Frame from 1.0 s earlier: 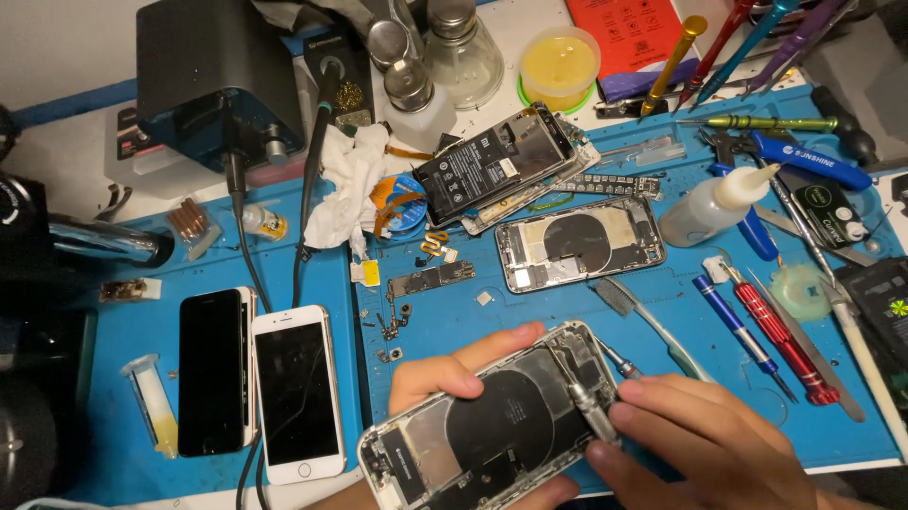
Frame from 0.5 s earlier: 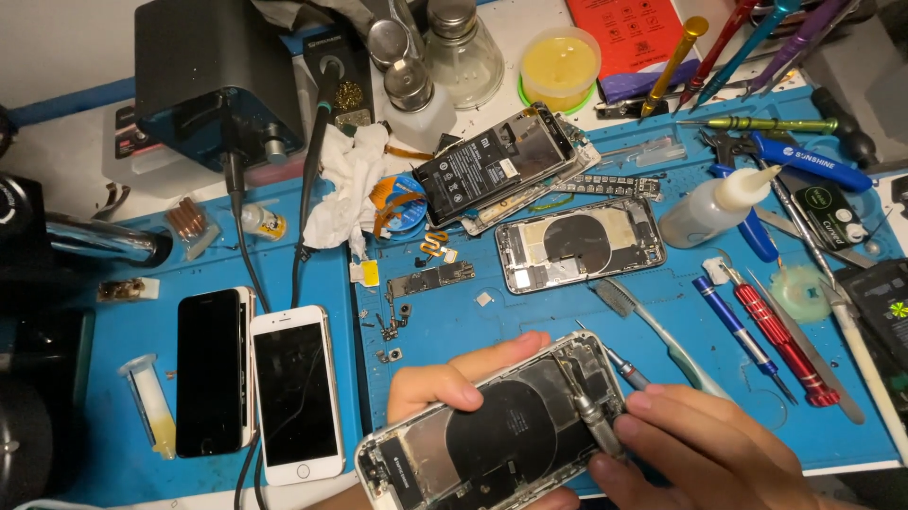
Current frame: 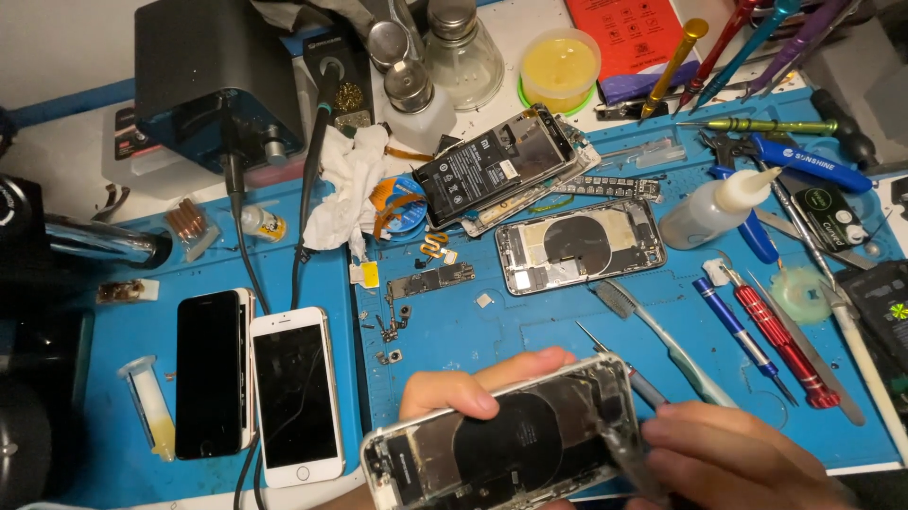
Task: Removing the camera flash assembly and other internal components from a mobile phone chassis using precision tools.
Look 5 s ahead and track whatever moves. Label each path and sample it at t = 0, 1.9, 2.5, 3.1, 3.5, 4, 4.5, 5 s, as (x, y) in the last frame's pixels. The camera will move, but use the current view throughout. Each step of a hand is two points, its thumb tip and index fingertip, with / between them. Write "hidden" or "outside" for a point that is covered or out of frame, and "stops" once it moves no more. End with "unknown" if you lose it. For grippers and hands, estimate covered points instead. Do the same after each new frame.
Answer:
open silver phone chassis: (499, 442) (503, 396) (470, 337) (477, 342) (485, 342) (482, 348) (477, 340) (474, 335)
silver precision screwdriver with black cap: (629, 456) (696, 303) (638, 281) (626, 292) (625, 282) (621, 282) (604, 281) (601, 273)
left hand: (521, 509)/(483, 411) (541, 484)/(504, 337) (508, 365)/(479, 270) (531, 388)/(482, 271) (537, 381)/(504, 290) (530, 381)/(502, 298) (516, 376)/(514, 326) (511, 372)/(521, 354)
right hand: (659, 499)/(654, 423) (672, 331)/(687, 297) (615, 303)/(632, 284) (609, 303)/(623, 288) (606, 297)/(612, 281) (596, 297)/(603, 285) (581, 301)/(580, 289) (575, 293)/(575, 288)

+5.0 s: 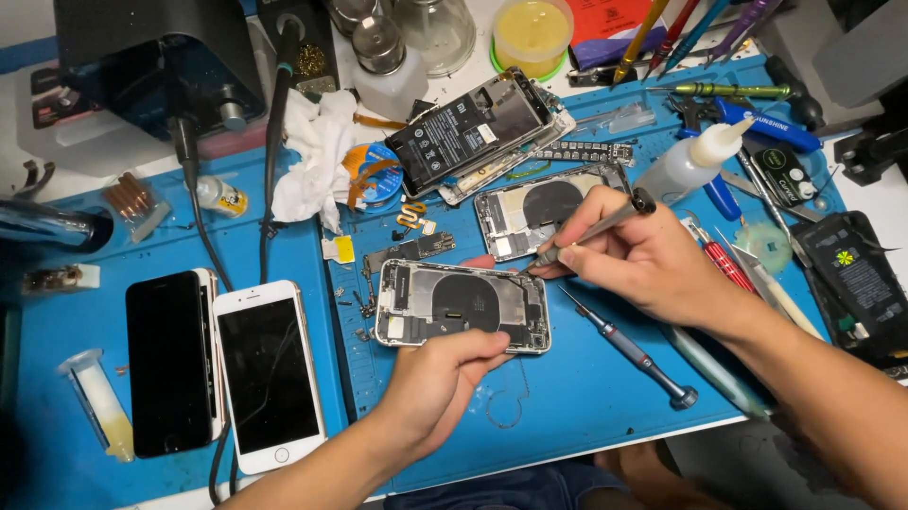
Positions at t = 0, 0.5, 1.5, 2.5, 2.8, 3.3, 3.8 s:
open silver phone chassis: (463, 306) (467, 316) (475, 333) (474, 324) (488, 332) (498, 347) (496, 374)
silver precision screwdriver with black cap: (589, 234) (608, 242) (700, 309) (720, 308) (673, 309) (686, 283) (684, 282)
left hand: (502, 339)/(509, 323) (502, 354)/(500, 308) (507, 345)/(505, 284) (506, 336)/(497, 274) (527, 342)/(504, 266) (545, 413)/(487, 270) (532, 419)/(512, 328)
right hand: (564, 255)/(564, 251) (585, 265)/(581, 256) (670, 332)/(644, 310) (681, 356)/(661, 335) (622, 376)/(686, 369) (628, 355)/(701, 349) (623, 350)/(688, 348)

